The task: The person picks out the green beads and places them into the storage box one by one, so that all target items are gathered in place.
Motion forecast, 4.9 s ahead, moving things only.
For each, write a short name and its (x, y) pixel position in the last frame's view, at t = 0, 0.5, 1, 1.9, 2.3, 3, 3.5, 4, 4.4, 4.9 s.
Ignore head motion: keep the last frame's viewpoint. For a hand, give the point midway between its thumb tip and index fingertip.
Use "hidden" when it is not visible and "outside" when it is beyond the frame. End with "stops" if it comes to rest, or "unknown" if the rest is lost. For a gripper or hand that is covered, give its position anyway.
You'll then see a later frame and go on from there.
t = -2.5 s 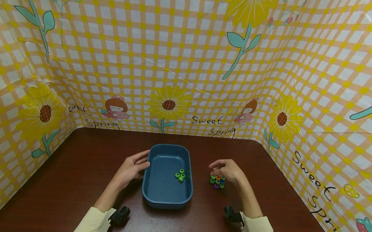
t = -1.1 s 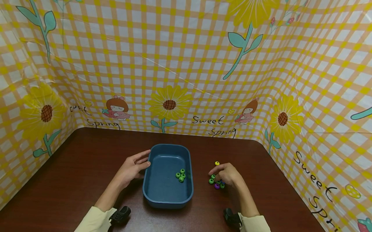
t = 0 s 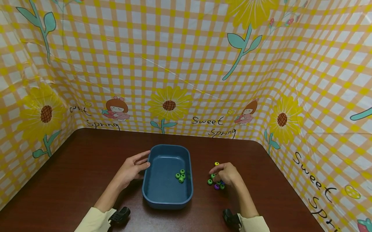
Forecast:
green bead: (213, 176) (206, 166) (191, 165) (180, 172) (180, 174) (179, 173) (179, 174) (179, 175) (178, 175) (172, 174)
right hand: (222, 175) (214, 166) (199, 165) (188, 171) stops

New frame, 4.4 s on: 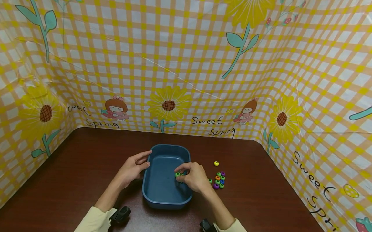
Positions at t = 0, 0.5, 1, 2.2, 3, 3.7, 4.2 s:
green bead: (210, 180) (210, 180) (210, 180) (210, 180) (209, 181) (206, 175) (199, 167)
right hand: (186, 174) (186, 173) (192, 168) (219, 176) (219, 181) (215, 176) (208, 168)

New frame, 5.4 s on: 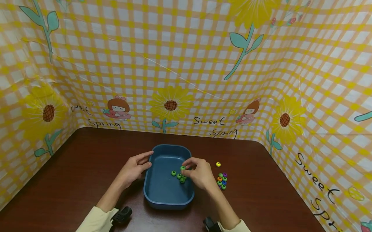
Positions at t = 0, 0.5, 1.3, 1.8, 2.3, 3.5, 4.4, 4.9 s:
green bead: (183, 168) (179, 172) (180, 173) (179, 174) (183, 191) stops
right hand: (192, 167) (189, 172) (189, 173) (189, 174) (188, 173) (219, 167) (234, 181) (233, 185)

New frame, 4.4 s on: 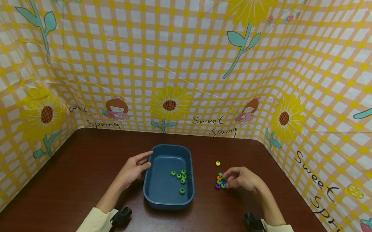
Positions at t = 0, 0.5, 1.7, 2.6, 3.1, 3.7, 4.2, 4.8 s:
green bead: (223, 186) (223, 186) (221, 182) (212, 176) (201, 170) (185, 170) (182, 171) (180, 173)
right hand: (234, 181) (232, 185) (231, 182) (221, 175) (210, 170) (194, 170) (191, 171) (189, 173)

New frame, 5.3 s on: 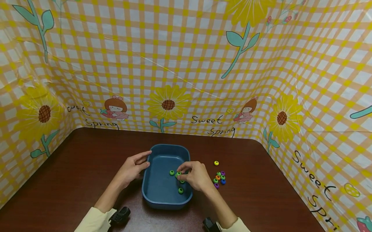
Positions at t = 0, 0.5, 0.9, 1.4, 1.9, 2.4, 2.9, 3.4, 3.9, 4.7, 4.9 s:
green bead: (179, 173) (178, 173) (179, 173) (180, 185) stops
right hand: (187, 173) (187, 173) (187, 173) (187, 173) (189, 171) (201, 166) (216, 165) (225, 173) (226, 178) stops

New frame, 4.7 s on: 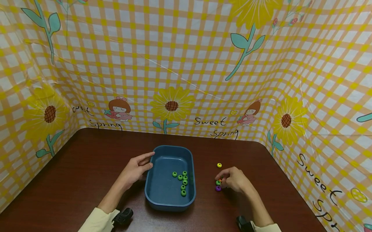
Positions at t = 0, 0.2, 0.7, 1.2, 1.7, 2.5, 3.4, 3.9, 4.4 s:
green bead: (219, 183) (219, 183) (219, 183) (218, 182) (212, 173) (198, 169) (183, 172) (182, 174) (182, 175)
right hand: (230, 181) (230, 181) (229, 182) (229, 181) (221, 173) (207, 168) (192, 172) stops

